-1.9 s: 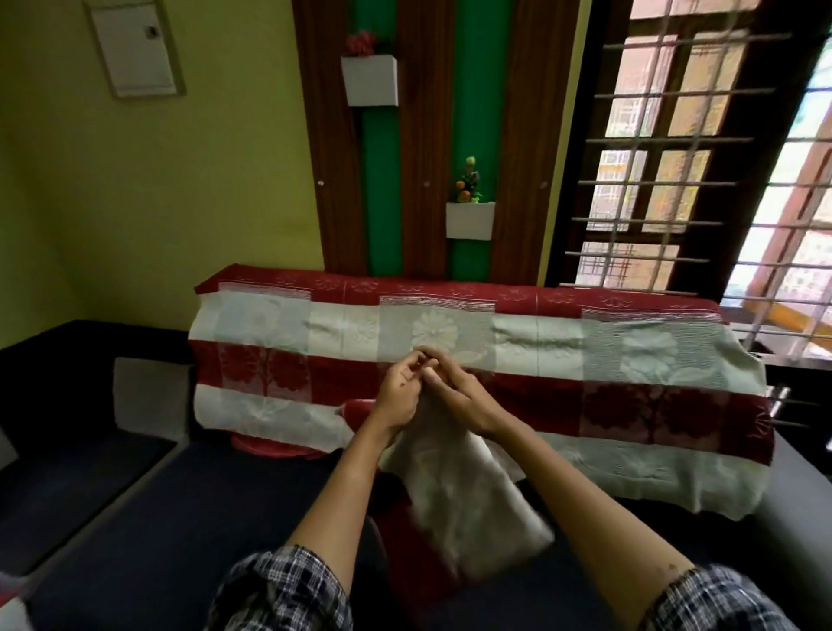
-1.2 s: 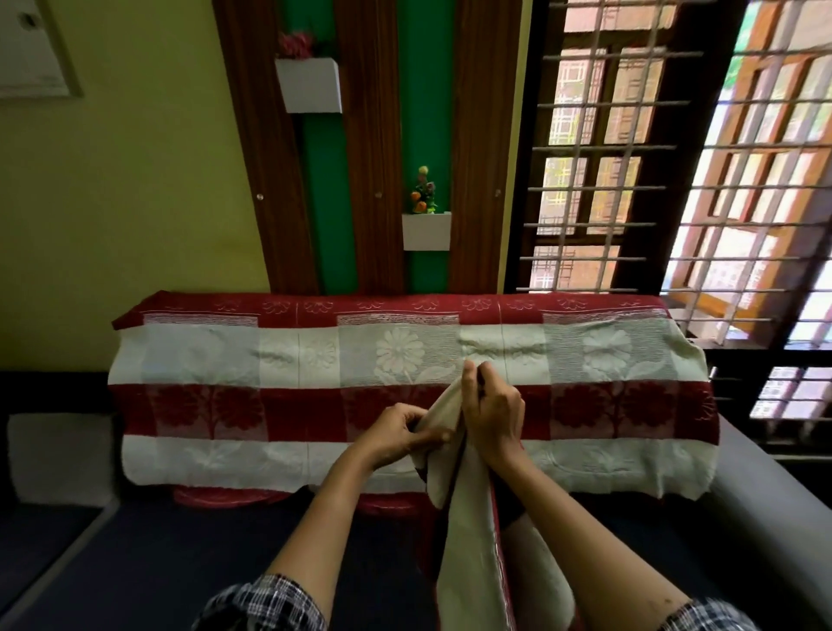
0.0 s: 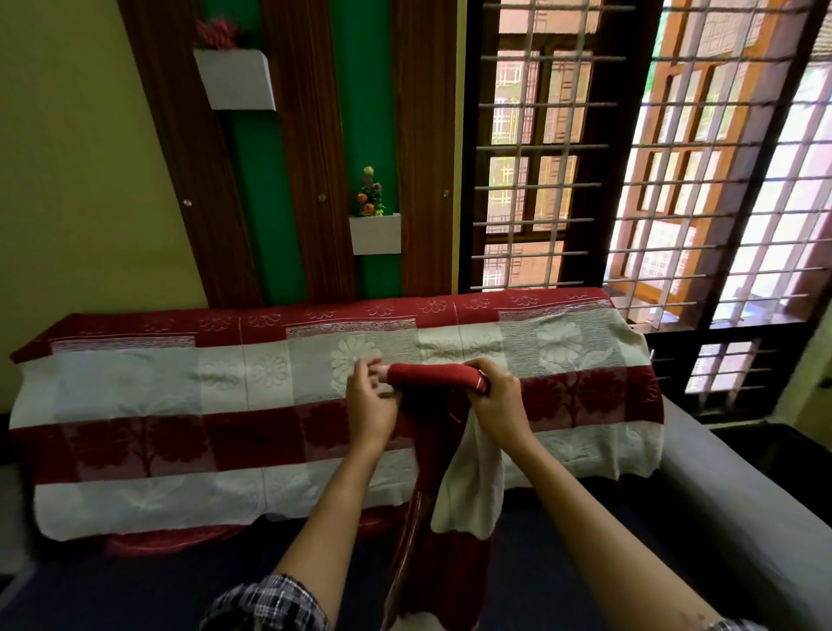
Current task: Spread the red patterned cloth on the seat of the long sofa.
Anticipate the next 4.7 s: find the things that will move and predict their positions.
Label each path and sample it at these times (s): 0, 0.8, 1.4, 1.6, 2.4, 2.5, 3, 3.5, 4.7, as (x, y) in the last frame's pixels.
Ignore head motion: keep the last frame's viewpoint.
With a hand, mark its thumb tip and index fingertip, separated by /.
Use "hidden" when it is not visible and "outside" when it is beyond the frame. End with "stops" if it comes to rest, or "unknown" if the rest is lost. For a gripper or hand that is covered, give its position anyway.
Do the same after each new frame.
red and white floral cloth: (452, 501) (436, 509) (469, 497) (464, 498) (487, 498) (480, 505) (516, 480) (496, 500) (496, 549)
left hand: (406, 385)/(397, 365) (427, 363)/(431, 363) (420, 377)/(425, 380) (423, 368)/(425, 367) (435, 355)/(449, 366) (465, 337)/(474, 354) (431, 375)/(440, 382) (464, 420)/(465, 421) (473, 387)/(473, 382)
right hand: (466, 383)/(460, 371) (449, 378)/(452, 386) (487, 353)/(484, 377) (473, 365)/(485, 352) (477, 377)/(477, 330) (454, 385)/(447, 352) (540, 325)/(551, 309) (532, 338)/(524, 336) (488, 396)/(481, 385)

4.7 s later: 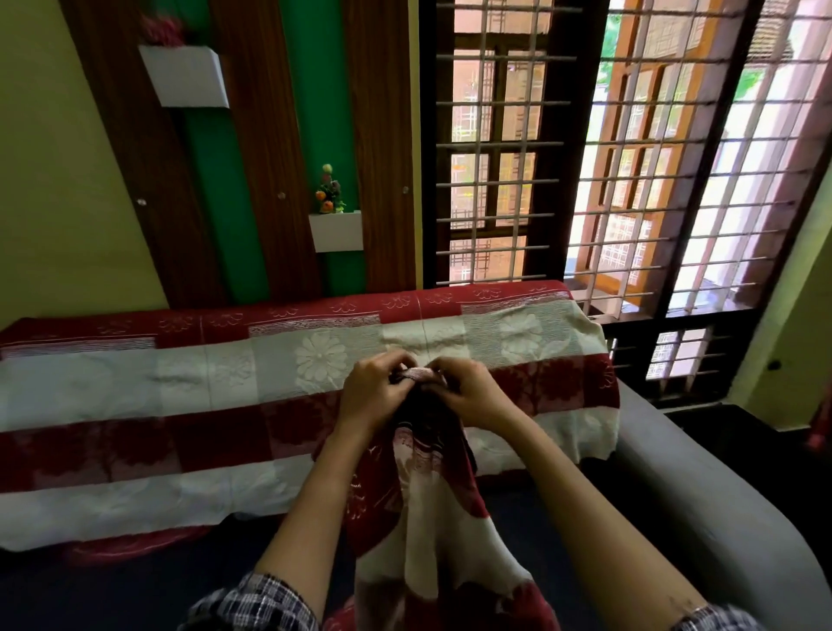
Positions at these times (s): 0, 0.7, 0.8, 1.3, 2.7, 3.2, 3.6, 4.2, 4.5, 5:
red and white floral cloth: (432, 527) (438, 538) (434, 562) outside hidden hidden hidden outside outside outside
left hand: (413, 376)/(414, 372) (287, 461)/(293, 459) (255, 481)/(260, 477) outside unknown
right hand: (427, 384)/(422, 374) (454, 357)/(447, 356) (445, 365)/(438, 363) (220, 591)/(224, 572) unknown

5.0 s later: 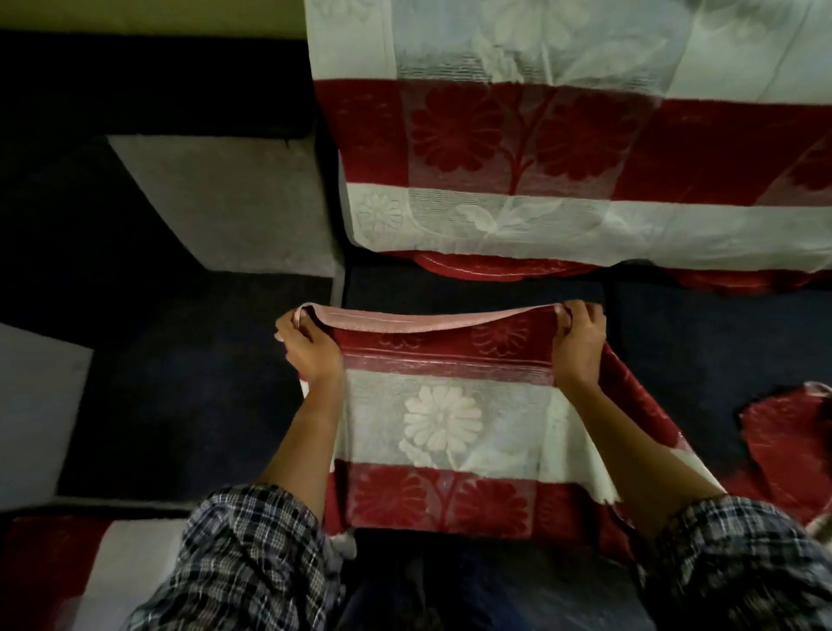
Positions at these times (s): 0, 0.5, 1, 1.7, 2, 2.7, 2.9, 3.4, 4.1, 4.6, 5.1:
red and white floral cloth: (501, 436) (469, 369) (466, 344) (460, 355) (470, 332) (441, 345) (440, 362) (432, 377) (437, 379) (437, 367) (432, 359)
left hand: (302, 317)/(302, 313) (333, 275)/(335, 274) (364, 269)/(344, 256) (406, 282)/(386, 263) (351, 293)/(333, 268) (319, 345)/(314, 336) (322, 385)/(321, 384) (333, 414)/(335, 408) (301, 412)/(292, 406) (320, 348)/(310, 342) (307, 322)/(307, 302)
right hand: (567, 306)/(562, 306) (535, 274)/(533, 278) (509, 269)/(512, 259) (448, 288)/(459, 272) (385, 308)/(379, 284) (364, 342)/(358, 320) (353, 351)/(351, 343) (337, 387)/(337, 373) (346, 393)/(337, 379) (358, 364)/(350, 345) (354, 337)/(341, 315)

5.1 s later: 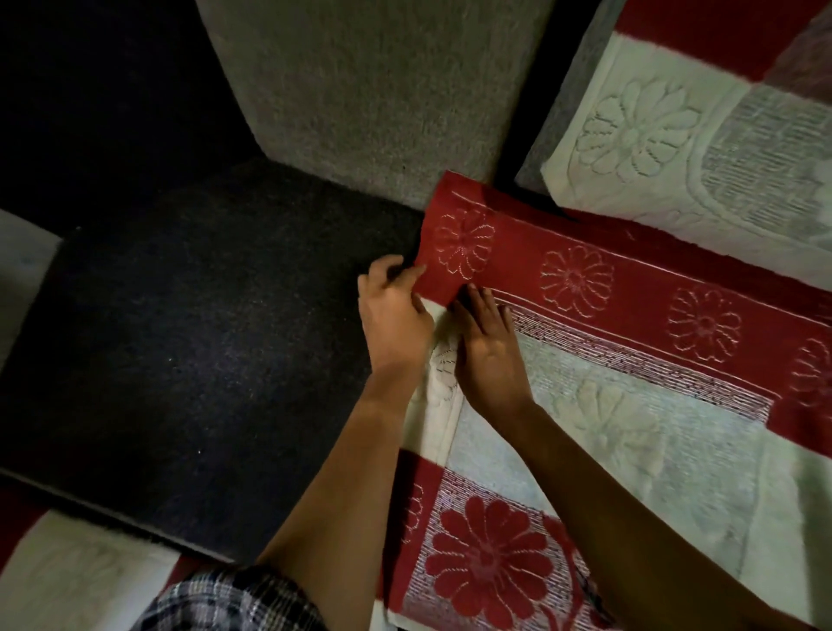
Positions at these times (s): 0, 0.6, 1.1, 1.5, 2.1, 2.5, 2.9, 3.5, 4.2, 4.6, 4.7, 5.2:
red and white floral cloth: (624, 442) (619, 423) (629, 395) (647, 392) (646, 399) (646, 396) (646, 399) (649, 411) (583, 433) (583, 433) (583, 433) (574, 473)
left hand: (407, 298)/(414, 263) (375, 488)/(370, 458) outside (355, 616)/(357, 609) (314, 614)/(310, 610) (320, 595)/(321, 606) (320, 592)/(316, 598) (361, 612)/(362, 617) outside outside outside outside
right hand: (470, 342)/(459, 298) (428, 490)/(424, 441) (396, 602)/(405, 549) outside/(394, 622) outside (333, 620)/(337, 598) outside/(330, 620) outside outside outside outside outside

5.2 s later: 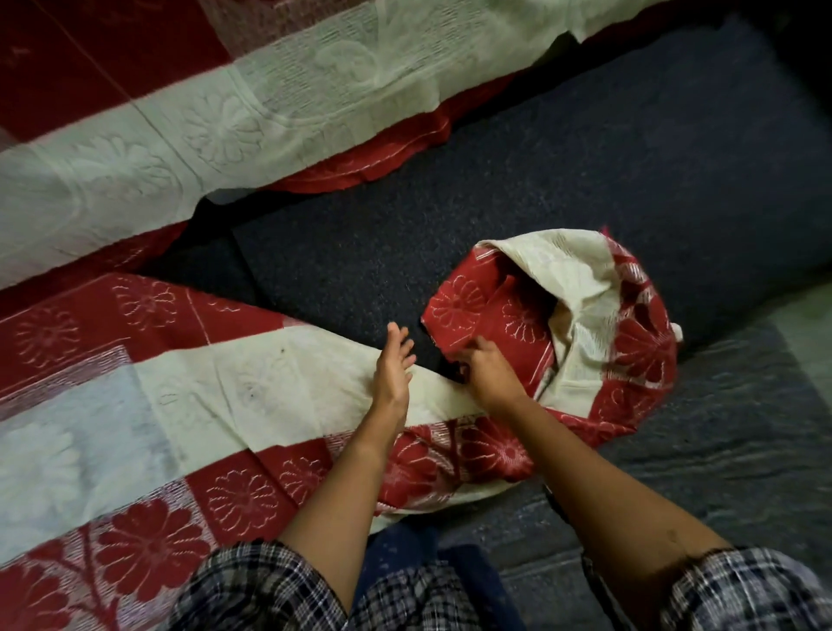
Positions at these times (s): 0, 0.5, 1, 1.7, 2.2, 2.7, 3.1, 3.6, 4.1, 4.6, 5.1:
red and white floral cloth: (306, 416) (303, 422) (294, 408) (352, 368) (371, 334) (388, 328) (430, 325) (445, 333) (492, 369) (536, 399) (548, 368)
left hand: (393, 327)/(407, 328) (459, 350)/(460, 340) (534, 267)/(535, 268) (828, 159)/(821, 121) outside outside outside outside outside unknown
right hand: (466, 370)/(458, 351) (473, 339)/(470, 334) (608, 288)/(606, 290) outside outside outside outside outside outside outside outside

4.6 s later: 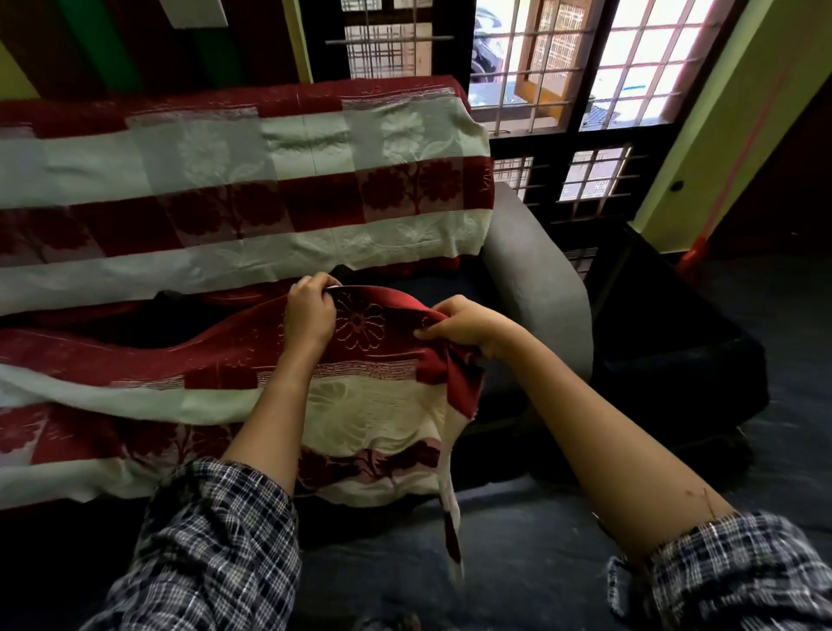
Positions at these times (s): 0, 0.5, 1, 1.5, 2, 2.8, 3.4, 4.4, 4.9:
red and white floral cloth: (221, 403) (253, 397) (294, 359) (359, 306) (368, 289) (388, 286) (392, 300) (403, 298) (405, 302)
left hand: (319, 294)/(335, 286) (358, 306)/(369, 305) (397, 286)/(405, 287) (431, 252)/(435, 253) (429, 242)/(430, 242) (416, 253)/(417, 255) (432, 283)/(424, 284) (441, 281)/(434, 277) (448, 292)/(439, 283)
right hand: (423, 337)/(422, 336) (486, 338)/(488, 325) (526, 299)/(523, 299) (540, 257)/(538, 261) (516, 246)/(511, 246) (478, 260)/(477, 258) (450, 280)/(453, 274) (457, 279)/(462, 274) (456, 293)/(462, 283)

